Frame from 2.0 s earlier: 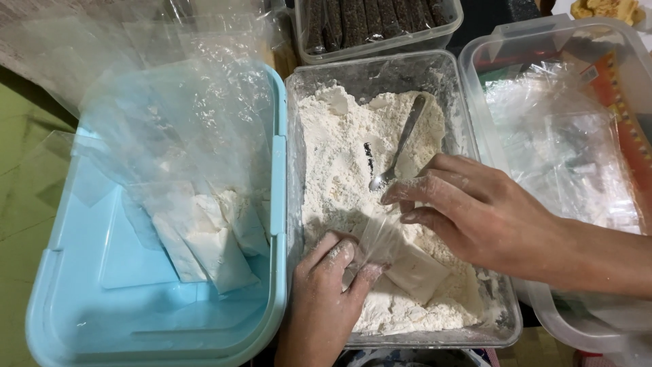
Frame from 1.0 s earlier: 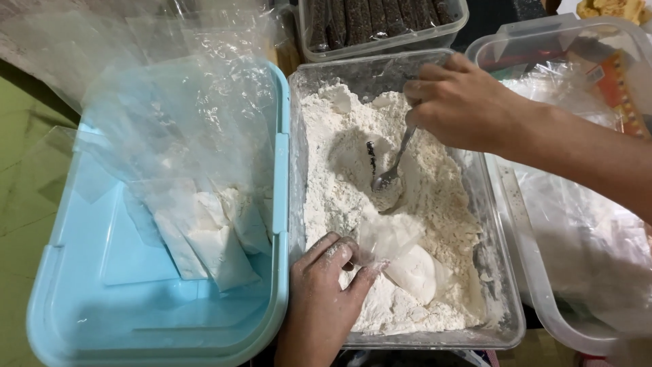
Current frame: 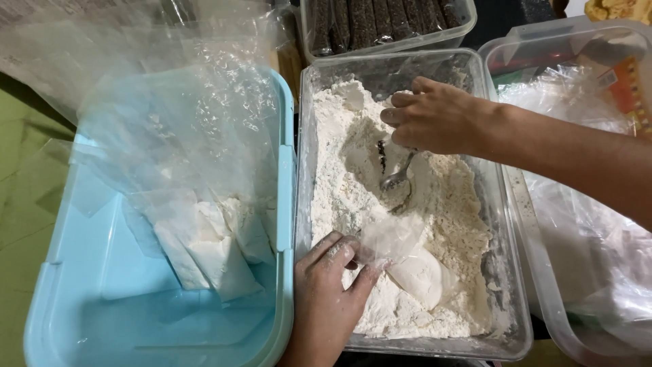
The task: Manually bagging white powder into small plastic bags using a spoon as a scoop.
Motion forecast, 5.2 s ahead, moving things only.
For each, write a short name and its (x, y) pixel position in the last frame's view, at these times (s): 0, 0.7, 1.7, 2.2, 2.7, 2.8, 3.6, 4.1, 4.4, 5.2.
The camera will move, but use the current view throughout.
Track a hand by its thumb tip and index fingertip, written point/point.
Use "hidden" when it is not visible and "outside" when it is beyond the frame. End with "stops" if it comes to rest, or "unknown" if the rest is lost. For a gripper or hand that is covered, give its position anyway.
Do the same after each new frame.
metal spoon: (406, 163) (386, 159) (392, 157) (404, 158) (464, 145) (476, 144) (446, 200) (439, 142) (413, 142) (464, 148)
small clear plastic bag: (406, 261) (412, 264) (413, 271) (414, 270) (415, 269) (416, 270) (412, 271) stops
left hand: (380, 259)/(365, 267) (390, 270)/(374, 270) (391, 274)/(376, 274) (388, 272)/(375, 266) (388, 274)/(373, 267) (385, 274)/(373, 265) (388, 266)/(379, 263) (384, 268)/(370, 243) (382, 266)/(370, 237) (381, 268)/(368, 243)
right hand: (423, 133)/(411, 134) (431, 137)/(386, 125) (443, 140)/(412, 131) (433, 137)/(410, 147) (483, 147)/(474, 132) (497, 144)/(489, 127) (483, 176)/(491, 186) (481, 132)/(469, 121) (450, 140)/(425, 127) (490, 142)/(479, 123)

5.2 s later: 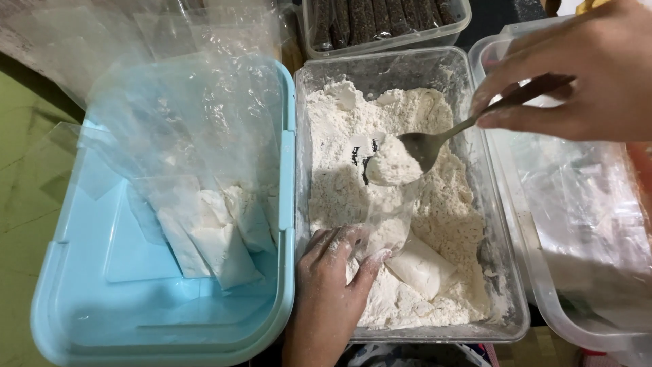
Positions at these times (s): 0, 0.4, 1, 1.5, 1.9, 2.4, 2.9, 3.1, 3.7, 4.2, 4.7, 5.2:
metal spoon: (458, 128) (464, 131) (419, 176) (412, 171) (421, 178) (415, 177) stops
small clear plastic bag: (405, 253) (407, 253) (406, 255) (408, 251) (409, 252) (405, 251) (414, 225) (407, 224) (406, 168) (402, 191) (382, 115) (173, 181)
left hand: (379, 253)/(367, 229) (380, 252)/(369, 229) (389, 250)/(373, 231) (376, 252)/(362, 222) (375, 253)/(368, 227) (378, 247)/(374, 219) (404, 268)/(411, 230) (392, 270)/(394, 214) (411, 280)/(422, 242) (401, 269)/(404, 229) (414, 272)/(410, 254) (423, 279)/(416, 255)
right hand: (483, 129)/(473, 112) (487, 127)/(473, 107) (473, 140)/(466, 151) (460, 162)/(430, 156) (457, 183)/(433, 165) (418, 201)/(403, 197) (405, 167)/(411, 145) (418, 182)/(411, 158) (420, 155)/(409, 138) (411, 147)/(400, 150) (410, 14)/(401, 38) (171, 73)/(154, 98)

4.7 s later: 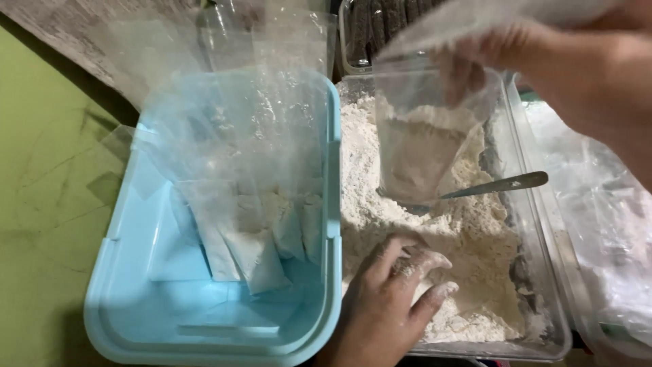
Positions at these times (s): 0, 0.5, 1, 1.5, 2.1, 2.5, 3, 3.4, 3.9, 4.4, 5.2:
small clear plastic bag: (428, 133) (246, 188) (281, 218) (278, 229) stops
small clear plastic bag: hidden hidden hidden hidden hidden hidden (575, 191) (594, 184) (558, 206) (477, 297) (458, 279)
left hand: (448, 287)/(442, 268) (456, 294)/(447, 270) (458, 296)/(448, 270) (386, 279)/(389, 280) (377, 281)/(402, 238) (414, 278)/(403, 247) (415, 279)/(403, 250) (416, 281)/(406, 251) (440, 296)/(395, 215) (411, 277)/(423, 260) (428, 295)/(440, 276)
right hand: (464, 40)/(450, 61) (251, 89)/(231, 111) (282, 193)/(284, 181) (412, 233)/(431, 234) (505, 232)/(465, 237) (593, 146)/(573, 134) (545, 175)/(544, 160) (608, 132)/(601, 121) (573, 175)/(539, 179) (493, 251)/(488, 281) (470, 257)/(428, 190)

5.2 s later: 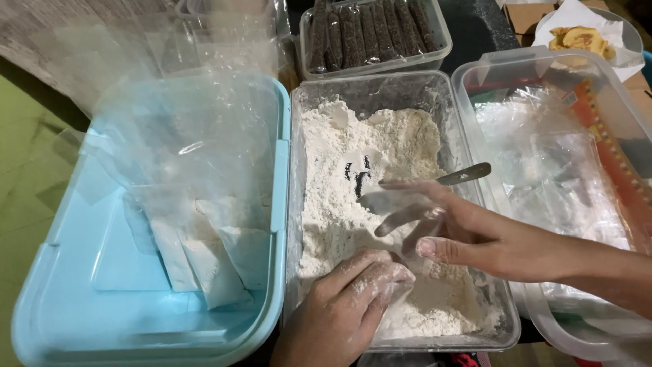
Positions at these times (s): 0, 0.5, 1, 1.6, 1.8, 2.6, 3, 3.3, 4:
small clear plastic bag: (418, 270) (408, 269) (422, 267) (414, 264) (421, 269) (410, 285) (407, 250) (410, 245) (398, 273)
left hand: (390, 289)/(402, 269) (375, 284)/(404, 266) (389, 294)/(408, 254) (396, 269)/(376, 218) (393, 267)/(363, 198) (372, 260)/(370, 253) (396, 291)/(399, 289) (367, 296)/(385, 299) (391, 280)/(357, 198)
right hand: (426, 246)/(387, 185) (420, 232)/(390, 177) (429, 197)/(403, 147) (416, 219)/(416, 172) (407, 232)/(408, 194) (448, 238)/(379, 243) (427, 202)/(404, 204) (431, 197)/(413, 178) (417, 228)/(414, 228)

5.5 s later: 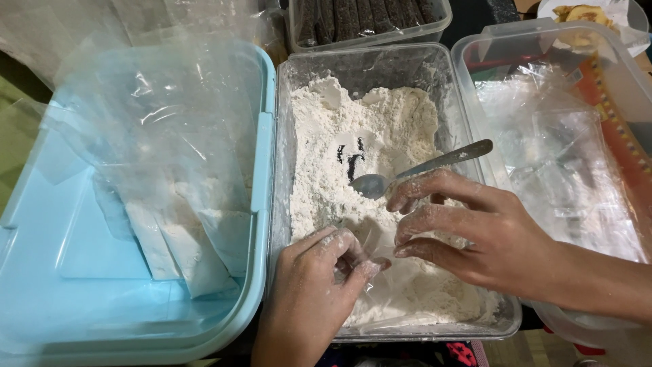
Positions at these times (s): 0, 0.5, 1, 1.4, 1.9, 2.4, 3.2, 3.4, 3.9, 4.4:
metal spoon: (420, 168) (420, 168) (420, 168) (420, 168) (420, 168) (420, 168) (410, 170) (392, 156) (346, 98) (428, 158)
small clear plastic bag: (385, 277) (386, 276) (379, 272) (380, 272) (377, 271) (378, 272) (378, 259) (370, 257) stops
left hand: (373, 261)/(356, 267) (378, 269)/(357, 260) (352, 264)/(359, 212) (370, 257)/(366, 206) (361, 257)/(353, 212) (365, 269)/(368, 233) (353, 260)/(355, 248) (346, 252)/(342, 231) (343, 257)/(355, 250) (337, 256)/(351, 245)
right hand: (402, 249)/(403, 236) (401, 259)/(389, 242) (406, 241)/(376, 235) (407, 244)/(374, 237) (403, 259)/(371, 233) (419, 245)/(376, 248) (450, 169)/(433, 149) (438, 138)/(421, 135) (396, 89)/(373, 96) (504, 105)/(461, 123)

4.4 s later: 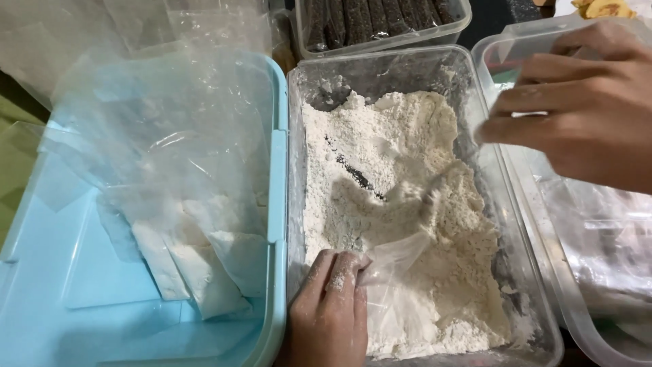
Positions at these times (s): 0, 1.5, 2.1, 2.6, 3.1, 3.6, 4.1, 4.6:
metal spoon: (450, 171) (492, 138) (484, 138) (487, 153) (467, 215) (486, 116) (464, 171) (486, 135)
left hand: (355, 277)/(369, 265) (359, 276)/(356, 251) (362, 277)/(359, 251) (363, 278)/(359, 262) (369, 293)/(350, 255) (362, 275)/(361, 262) (366, 274)/(363, 257) (364, 277)/(356, 256)
right hand: (530, 112)/(483, 131) (536, 101)/(518, 88) (554, 53)/(529, 74) (582, 54)/(517, 64) (557, 172)/(505, 198) (607, 75)/(536, 77) (491, 122)/(476, 135) (568, 41)/(541, 63)

